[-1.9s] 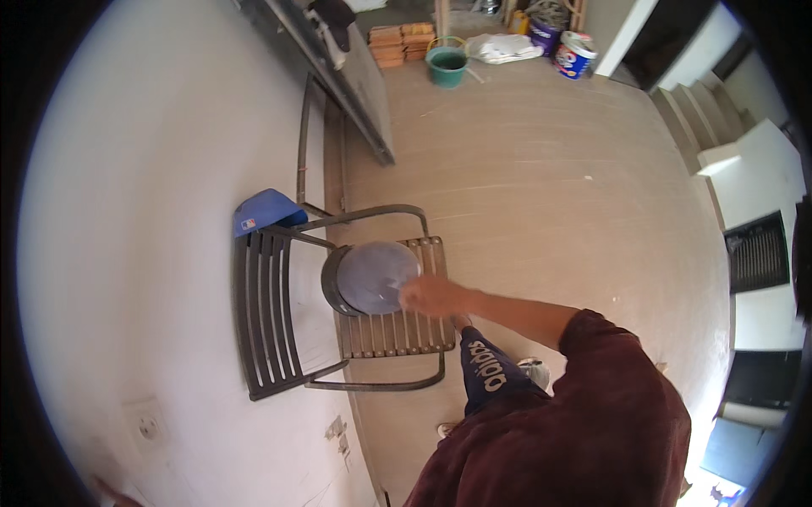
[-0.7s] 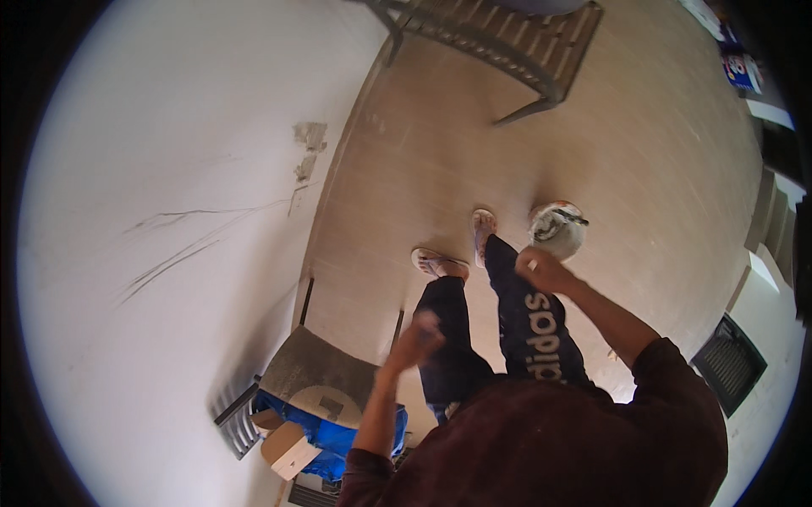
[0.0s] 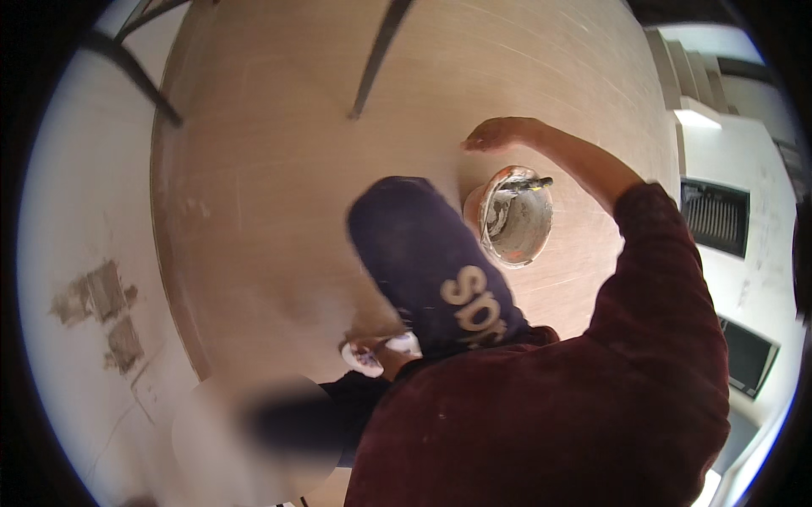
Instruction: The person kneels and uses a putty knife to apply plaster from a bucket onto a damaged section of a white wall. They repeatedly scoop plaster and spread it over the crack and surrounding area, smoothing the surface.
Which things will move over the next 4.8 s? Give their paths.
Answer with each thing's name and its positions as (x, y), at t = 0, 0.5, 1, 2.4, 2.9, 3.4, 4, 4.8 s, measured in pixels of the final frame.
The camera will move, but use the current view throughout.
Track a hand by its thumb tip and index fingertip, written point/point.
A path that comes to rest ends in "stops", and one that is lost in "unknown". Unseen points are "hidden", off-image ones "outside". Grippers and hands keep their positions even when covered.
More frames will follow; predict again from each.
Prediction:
plaster-coated bucket: (513, 215) (502, 215) (328, 158) (297, 172) (297, 172) (297, 172) (297, 165) (305, 166)
putty knife with black and yellow handle: (524, 185) (524, 185) (524, 185) (351, 143) (330, 138) (306, 155) (284, 172) (305, 136)
right hand: (460, 148)/(469, 150) (449, 180)/(472, 176) (288, 113)/(317, 111) (376, 145)/(379, 143) (346, 132)/(350, 126) (332, 138)/(332, 136) (311, 169)/(311, 166) (328, 118)/(316, 122)

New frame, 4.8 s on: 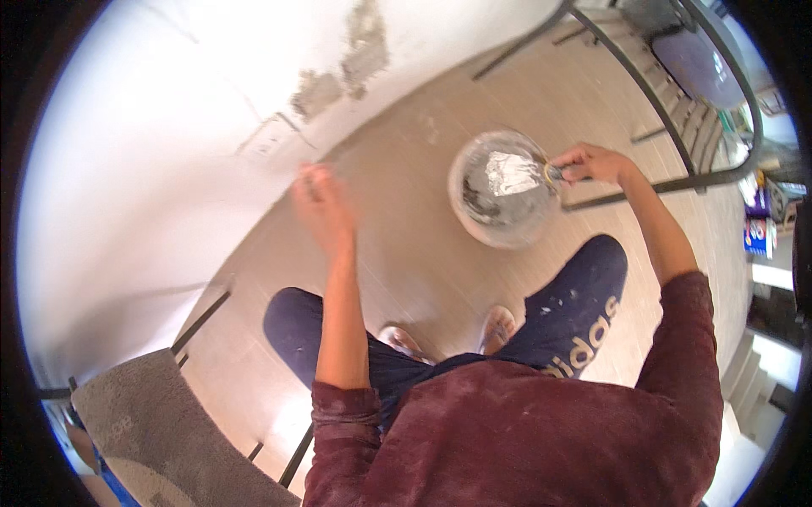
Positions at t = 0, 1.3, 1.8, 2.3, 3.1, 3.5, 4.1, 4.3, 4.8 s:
putty knife with black and yellow handle: (530, 172) (375, 87) (362, 51) (334, 62) (384, 57) (345, 92) (343, 99) (376, 55) (359, 88)
left hand: (320, 178)/(315, 174) (178, 185)/(130, 223) (195, 177)/(132, 221) (211, 170)/(137, 217) (211, 171)/(137, 220) (208, 173)/(136, 223) (212, 168)/(138, 218) stops
right hand: (561, 180)/(545, 172) (376, 87)/(378, 78) (378, 48)/(385, 39) (351, 53)/(357, 44) (407, 53)/(407, 47) (389, 90)/(381, 78) (383, 98)/(368, 84) (408, 63)/(399, 51) (391, 87)/(384, 78)

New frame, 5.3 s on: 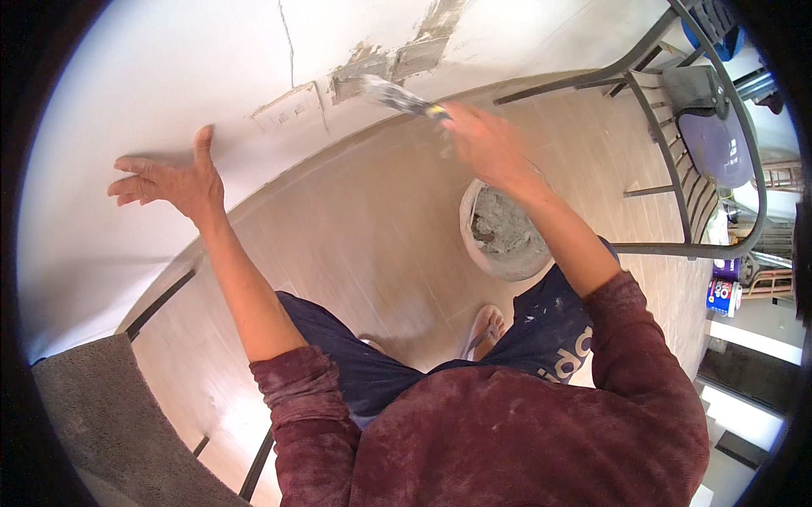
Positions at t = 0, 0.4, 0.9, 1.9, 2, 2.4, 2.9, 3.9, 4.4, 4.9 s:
putty knife with black and yellow handle: (409, 101) (429, 99) (552, 175) (490, 221) (490, 220) (504, 214) (504, 161) (414, 63) (405, 93) (443, 66)
left hand: (220, 124)/(123, 161) (220, 123)/(121, 162) (243, 142)/(175, 176) (468, 223)/(462, 189) (468, 223)/(462, 188) (468, 223)/(459, 189) (184, 126)/(124, 148) (203, 125)/(113, 167) stops
right hand: (461, 122)/(457, 109) (468, 117)/(464, 105) (575, 190)/(569, 169) (495, 229)/(502, 227) (493, 227)/(500, 225) (510, 235)/(515, 224) (532, 198)/(530, 177) (443, 69)/(446, 62) (430, 100)/(435, 92) (469, 95)/(468, 78)

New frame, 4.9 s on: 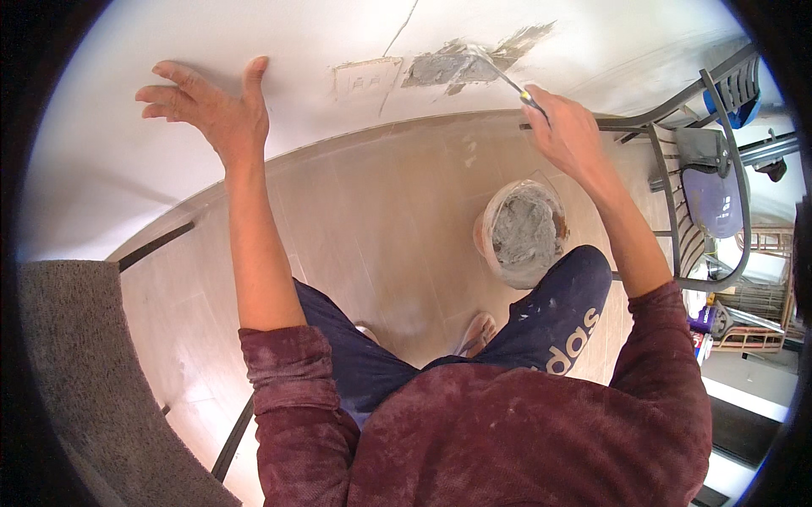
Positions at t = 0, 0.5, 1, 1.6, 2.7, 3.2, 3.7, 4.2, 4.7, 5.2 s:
putty knife with black and yellow handle: (507, 80) (442, 92) (487, 113) (466, 95) (437, 155) (450, 142) (509, 72) (571, 86) (513, 96) (521, 55)
left hand: (274, 65)/(159, 76) (272, 64)/(154, 80) (266, 67)/(149, 84) (261, 65)/(147, 84) (259, 63)/(145, 84) (256, 66)/(141, 89) (265, 62)/(153, 78) (264, 64)/(151, 82) (268, 63)/(158, 75) (270, 64)/(156, 77)
right hand: (526, 110)/(525, 96) (474, 105)/(469, 95) (504, 138)/(503, 128) (487, 118)/(487, 109) (446, 158)/(429, 183) (457, 157)/(451, 163) (536, 80)/(537, 73) (592, 102)/(598, 99) (540, 102)/(548, 94) (543, 63)/(558, 59)

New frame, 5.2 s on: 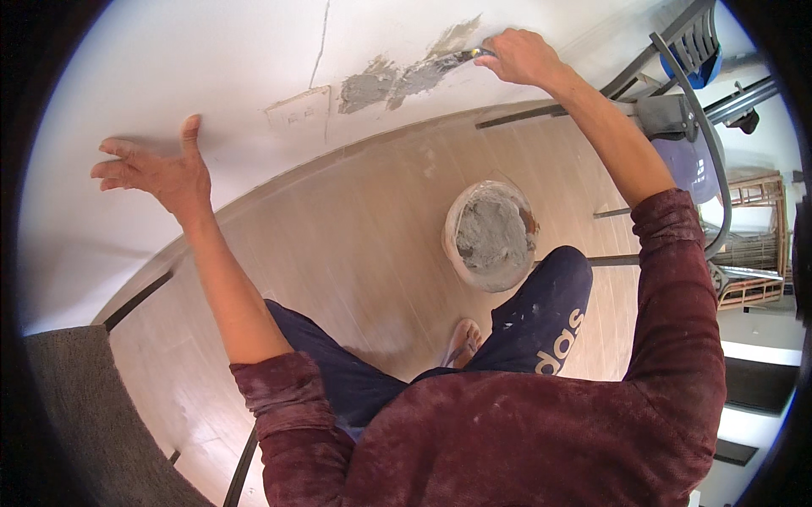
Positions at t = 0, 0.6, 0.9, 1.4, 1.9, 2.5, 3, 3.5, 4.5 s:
putty knife with black and yellow handle: (459, 57) (440, 64) (468, 58) (476, 48) (434, 87) (457, 103) (510, 49) (424, 93) (527, 58)
right hand: (482, 61)/(498, 53) (466, 73)/(483, 64) (488, 67)/(507, 61) (503, 55)/(515, 48) (454, 96)/(466, 85) (477, 107)/(485, 98) (529, 70)/(543, 67) (461, 99)/(465, 95) (546, 88)/(556, 80)

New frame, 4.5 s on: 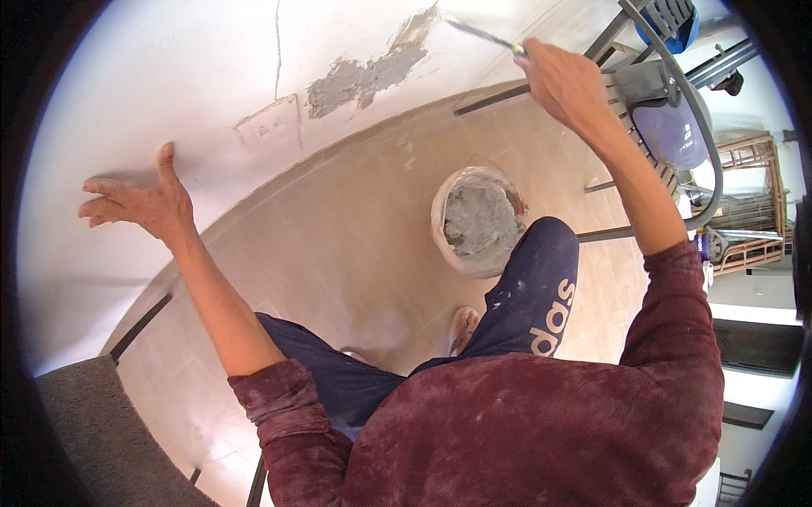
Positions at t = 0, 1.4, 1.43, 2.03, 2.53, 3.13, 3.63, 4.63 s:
putty knife with black and yellow handle: (492, 38) (323, 144) (320, 154) (350, 139) (343, 128) (348, 136) (363, 104) (355, 125)
right hand: (515, 66)/(525, 57) (320, 159)/(309, 175) (320, 169)/(309, 185) (353, 156)/(340, 175) (334, 146)/(339, 150) (351, 161)/(363, 155) (361, 132)/(375, 130) (352, 135)/(335, 153)

